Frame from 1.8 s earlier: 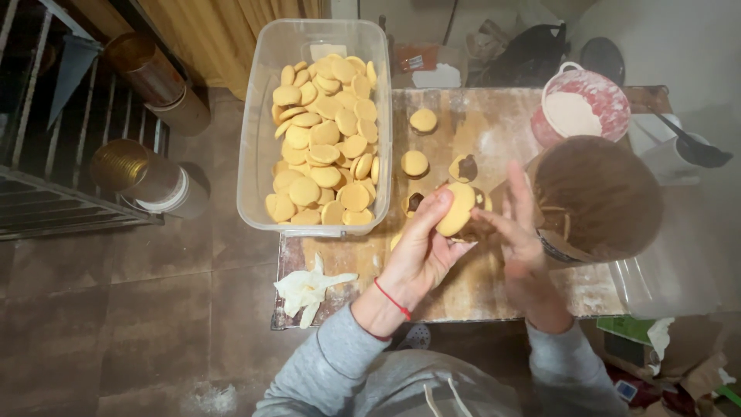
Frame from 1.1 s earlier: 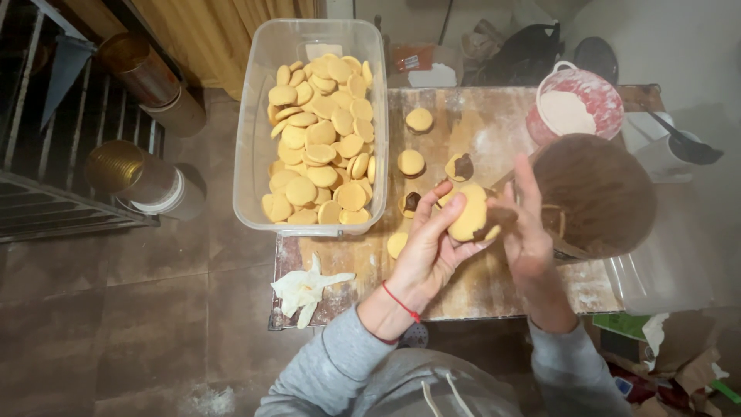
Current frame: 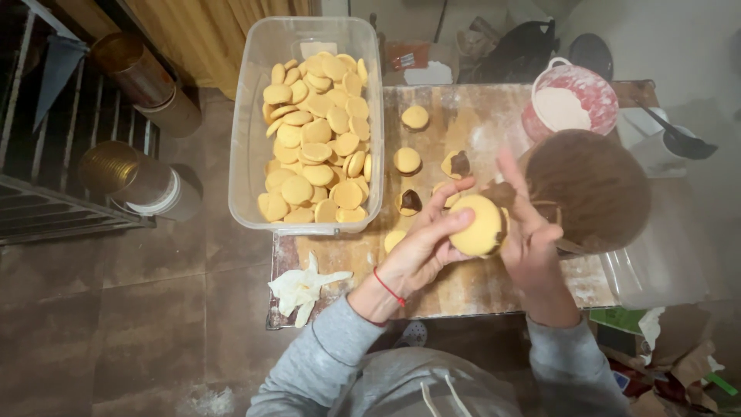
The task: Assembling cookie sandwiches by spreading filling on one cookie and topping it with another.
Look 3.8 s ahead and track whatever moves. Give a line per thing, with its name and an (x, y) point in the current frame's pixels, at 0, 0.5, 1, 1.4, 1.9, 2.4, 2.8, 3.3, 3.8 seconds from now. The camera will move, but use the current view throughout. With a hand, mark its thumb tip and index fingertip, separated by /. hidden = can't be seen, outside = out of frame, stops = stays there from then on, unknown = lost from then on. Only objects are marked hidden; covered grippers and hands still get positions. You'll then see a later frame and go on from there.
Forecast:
filled yellow cookie sandwich: (478, 226) (469, 206) (482, 225) (472, 199) (457, 234) (455, 243) (453, 233) stops
left hand: (464, 209)/(470, 182) (448, 195)/(456, 180) (464, 213)/(465, 183) (448, 193)/(448, 183) (464, 231)/(442, 199) (464, 243)/(449, 212) (457, 235)/(450, 202) (331, 270)/(312, 249) (256, 277)/(239, 262)
right hand: (558, 237)/(488, 180) (548, 251)/(489, 199) (571, 240)/(497, 175) (545, 267)/(513, 224) (602, 271)/(628, 229) (619, 288)/(630, 246) (606, 296)/(632, 263) (418, 181)/(421, 146) (317, 178)/(288, 152)

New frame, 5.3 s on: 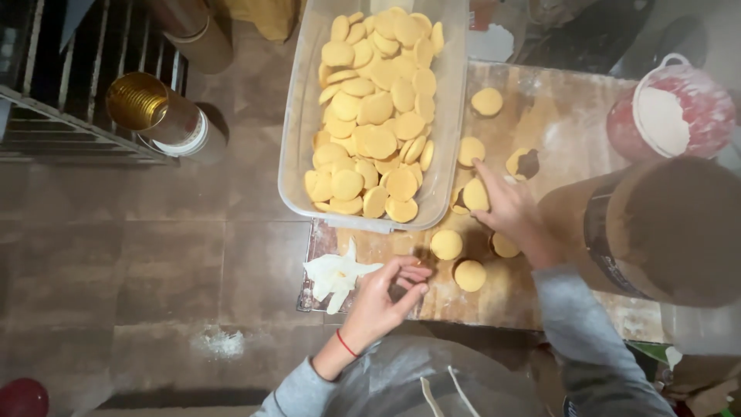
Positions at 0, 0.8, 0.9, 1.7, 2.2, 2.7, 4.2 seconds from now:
cookie with a mound of brown filling: (461, 202) (473, 202) (483, 204) (505, 205) (505, 199) (520, 209) (509, 212)
plain round yellow cookie: (476, 195) (489, 198) (504, 202) (532, 218) (523, 221) (531, 234) (499, 203)
left hand: (423, 286)/(417, 261) (463, 243)/(454, 222) (465, 229)/(460, 208) (514, 231)/(475, 168) (527, 239)/(458, 154) (531, 255)/(486, 156) (487, 191)/(487, 168)
right hand: (474, 212)/(479, 160) (483, 215)/(521, 164) (501, 221)/(548, 166) (518, 243)/(602, 188) (530, 253)/(630, 181) (546, 251)/(623, 172) (575, 283)/(532, 187)

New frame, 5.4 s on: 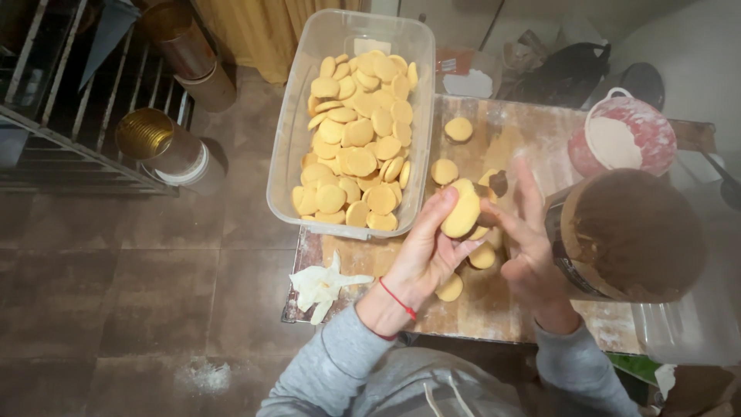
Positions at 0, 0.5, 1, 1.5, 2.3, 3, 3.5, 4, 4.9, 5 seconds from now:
cookie with a mound of brown filling: (476, 222) (490, 226) (498, 231) (483, 223) (481, 220) (490, 224) (500, 229) hidden hidden hidden
plain round yellow cookie: (460, 208) (467, 217) (476, 222) (468, 205) (469, 202) (469, 206) (478, 221) (472, 225) (437, 220) (436, 219)
left hand: (447, 195)/(461, 186) (453, 203)/(456, 184) (459, 205)/(470, 188) (450, 196)/(460, 182) (452, 195)/(465, 181) (459, 197)/(464, 175) (468, 208)/(474, 181) (474, 220)/(445, 183) (442, 218)/(423, 185) (442, 218)/(424, 187)
right hand: (512, 254)/(482, 199) (527, 229)/(490, 189) (524, 253)/(500, 198) (527, 260)/(493, 199) (524, 268)/(492, 199) (549, 255)/(497, 195) (578, 249)/(506, 177) (622, 334)/(626, 279) (582, 332)/(628, 291) (582, 336)/(623, 296)

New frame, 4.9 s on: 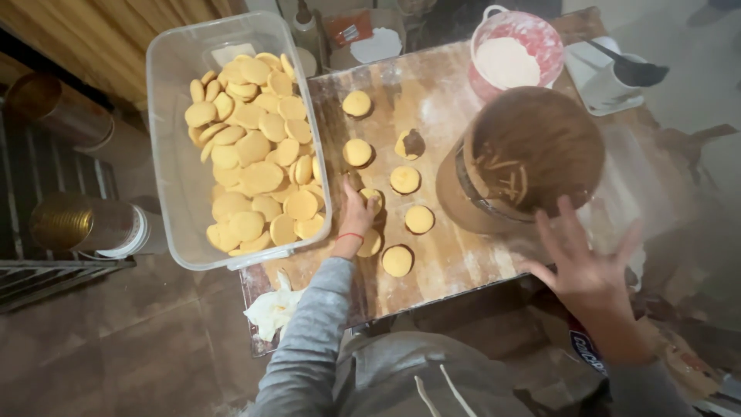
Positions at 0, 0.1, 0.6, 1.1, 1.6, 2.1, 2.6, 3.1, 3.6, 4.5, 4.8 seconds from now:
cookie with a dollop of brown filling: (409, 144) (409, 144) (409, 144) (409, 144) (409, 144) (409, 144) (409, 144) (409, 144) (397, 141) (324, 174) (320, 179)
plain round yellow cookie: hidden hidden hidden (245, 190) (231, 202) (261, 201) (411, 121) (410, 133) (401, 134) (336, 190) (328, 195)
left hand: (376, 197)/(345, 173) (377, 197)/(347, 174) (387, 232)/(373, 198) (245, 330)/(220, 314) (223, 248)/(194, 230) (271, 210)/(220, 179) (287, 207)/(249, 175) (282, 211)/(258, 182) (294, 209)/(271, 178) (293, 205)/(261, 144) (331, 222)/(255, 149)
right hand: (520, 266)/(545, 213) (519, 270)/(541, 220) (376, 198)/(372, 161) (259, 188)/(220, 172) (253, 198)/(224, 185) (270, 223)/(239, 182) (403, 131)/(417, 85) (405, 145)/(417, 98) (394, 145)/(404, 101) (349, 209)/(390, 164) (352, 209)/(375, 173)

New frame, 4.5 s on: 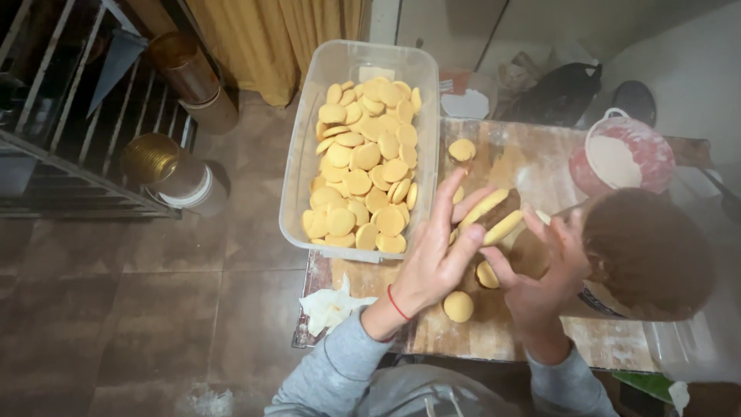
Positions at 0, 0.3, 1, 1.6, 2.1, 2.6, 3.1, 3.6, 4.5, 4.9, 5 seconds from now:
cookie with a dollop of brown filling: (485, 208) (483, 211) (491, 223) (505, 239) (501, 244) (496, 252) (516, 255) (501, 251) (501, 249) (514, 248) (511, 247)
plain round yellow cookie: (502, 227) (496, 229) (493, 248) (481, 245) (476, 231) (483, 228) (484, 250) (482, 231) (484, 227) (488, 237) (486, 236)
left hand: (480, 228)/(462, 164) (503, 255)/(456, 167) (488, 270)/(448, 168) (472, 246)/(461, 175) (457, 219)/(461, 193) (462, 218)/(463, 196) (473, 238)/(488, 205) (467, 220)/(462, 193) (469, 215)/(466, 188) (473, 223)/(478, 191) (471, 222)/(476, 192)
right hand: (483, 247)/(557, 222) (495, 248)/(550, 225) (504, 264)/(567, 185) (545, 273)/(538, 184) (566, 265)/(489, 198) (541, 306)/(518, 218) (553, 256)/(497, 206) (579, 276)/(512, 211) (597, 280)/(513, 212) (614, 245)/(511, 189) (609, 236)/(502, 189)

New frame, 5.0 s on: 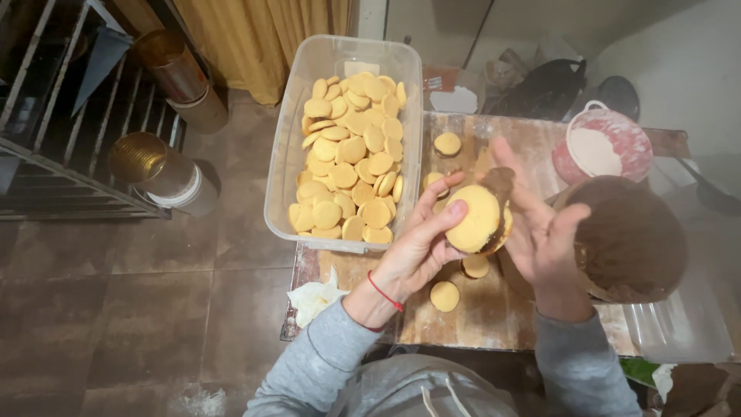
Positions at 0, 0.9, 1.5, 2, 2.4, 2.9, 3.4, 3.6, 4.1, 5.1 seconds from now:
cookie with a dollop of brown filling: (498, 231) (503, 236) (489, 225) (502, 230) (497, 220) (474, 169) hidden hidden hidden hidden
plain round yellow cookie: (471, 219) (484, 217) (470, 201) (476, 209) (471, 204) (454, 165) (506, 172) (495, 173) (489, 180) (497, 182)
left hand: (456, 205)/(462, 177) (465, 209)/(469, 173) (452, 196)/(460, 170) (461, 201)/(460, 169) (460, 199)/(458, 165) (452, 163)/(431, 133) (518, 173)/(497, 139) (507, 175)/(487, 145) (495, 182)/(488, 148) (467, 183)/(489, 148)
right hand: (585, 212)/(486, 172) (582, 221)/(500, 167) (581, 245)/(509, 174) (595, 232)/(507, 156) (582, 236)/(513, 160) (663, 259)/(618, 200) (609, 310)/(643, 271) (596, 305)/(634, 263) (584, 308)/(628, 273) (596, 349)/(614, 317)

